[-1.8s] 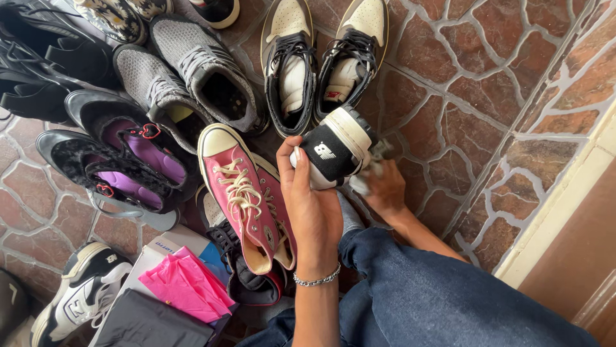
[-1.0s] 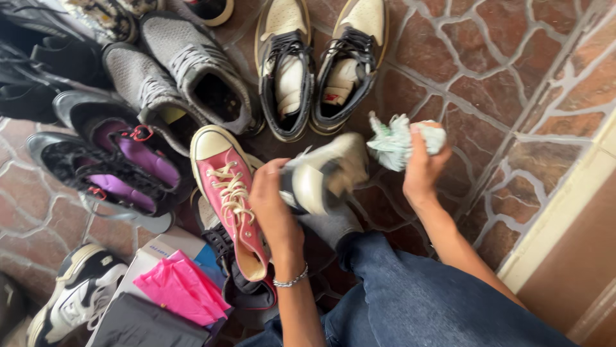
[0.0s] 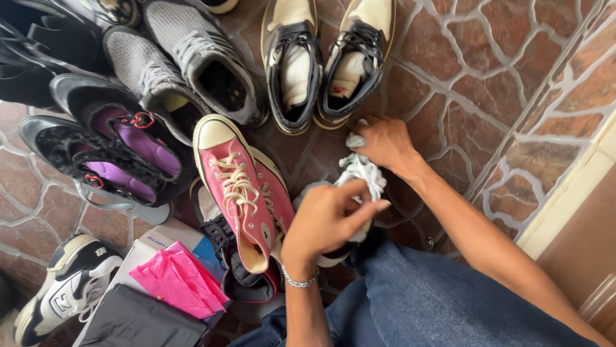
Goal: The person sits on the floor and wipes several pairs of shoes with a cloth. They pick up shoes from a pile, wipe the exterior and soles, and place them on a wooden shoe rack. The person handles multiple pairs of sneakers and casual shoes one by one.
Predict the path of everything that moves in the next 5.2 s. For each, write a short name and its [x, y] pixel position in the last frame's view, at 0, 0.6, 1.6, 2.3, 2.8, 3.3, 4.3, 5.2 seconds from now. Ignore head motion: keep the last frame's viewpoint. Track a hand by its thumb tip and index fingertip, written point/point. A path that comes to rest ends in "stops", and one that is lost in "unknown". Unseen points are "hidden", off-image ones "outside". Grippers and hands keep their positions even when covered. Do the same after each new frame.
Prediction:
white and black New Balance sneaker: [348, 198] [374, 206] [315, 221] [90, 343] outside outside outside outside
green and white checked cloth: [356, 140] [359, 172] [418, 137] outside outside outside outside outside
left hand: [385, 206]/[359, 210] [425, 239]/[404, 236] [284, 234]/[282, 250] outside outside outside outside outside
right hand: [353, 146]/[354, 130] [364, 177]/[356, 164] [410, 129]/[401, 114] outside/[181, 314] outside outside outside outside

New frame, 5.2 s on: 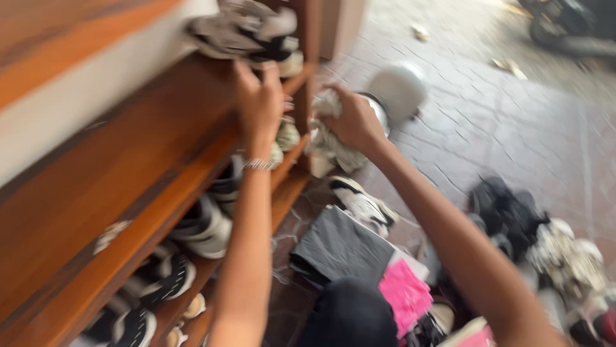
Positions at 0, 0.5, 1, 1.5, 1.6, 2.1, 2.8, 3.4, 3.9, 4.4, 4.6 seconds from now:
white and black New Balance sneaker: [364, 205] [364, 205] [364, 205] [364, 205] [364, 205] [364, 205] [362, 181] [564, 259] [587, 309] [556, 321] [535, 312]
green and white checked cloth: [329, 130] [531, 330] outside outside outside hidden hidden outside outside [525, 316] [555, 322]
left hand: [261, 56]/[238, 51] [473, 252]/[475, 246] [489, 346]/[480, 335] outside outside [399, 265]/[387, 266] [380, 201]/[385, 194] [564, 255]/[554, 243] [596, 311]/[591, 302] [555, 286]/[542, 277] [543, 277]/[529, 271]
right hand: [318, 121]/[323, 91] [514, 319]/[517, 296] outside outside outside outside [457, 345]/[445, 316] [614, 337]/outside [609, 330]/outside [512, 315]/[515, 302] [569, 322]/[562, 309]

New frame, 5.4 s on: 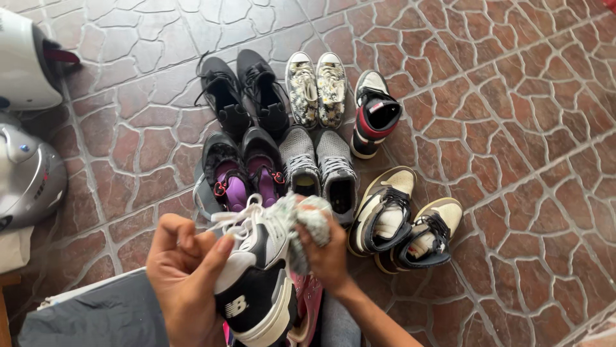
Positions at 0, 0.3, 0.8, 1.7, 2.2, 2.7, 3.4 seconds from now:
white and black New Balance sneaker: [255, 275] [277, 212] [286, 237] [304, 232] [297, 211] [293, 203] [271, 192]
green and white checked cloth: [304, 227] [301, 253] [304, 229] [322, 220] [310, 260] [324, 209] [320, 209]
left hand: [230, 235]/[194, 243] [250, 214]/[231, 232] [251, 214]/[233, 236] [264, 202]/[258, 224] [264, 198]/[274, 211] [310, 220]/[323, 205] [217, 221]/[237, 194]
right hand: [298, 225]/[299, 208] [292, 261]/[297, 236] [294, 237]/[293, 219] [312, 236]/[313, 219] [285, 265]/[296, 256] [301, 222]/[308, 219] [300, 235]/[306, 227]

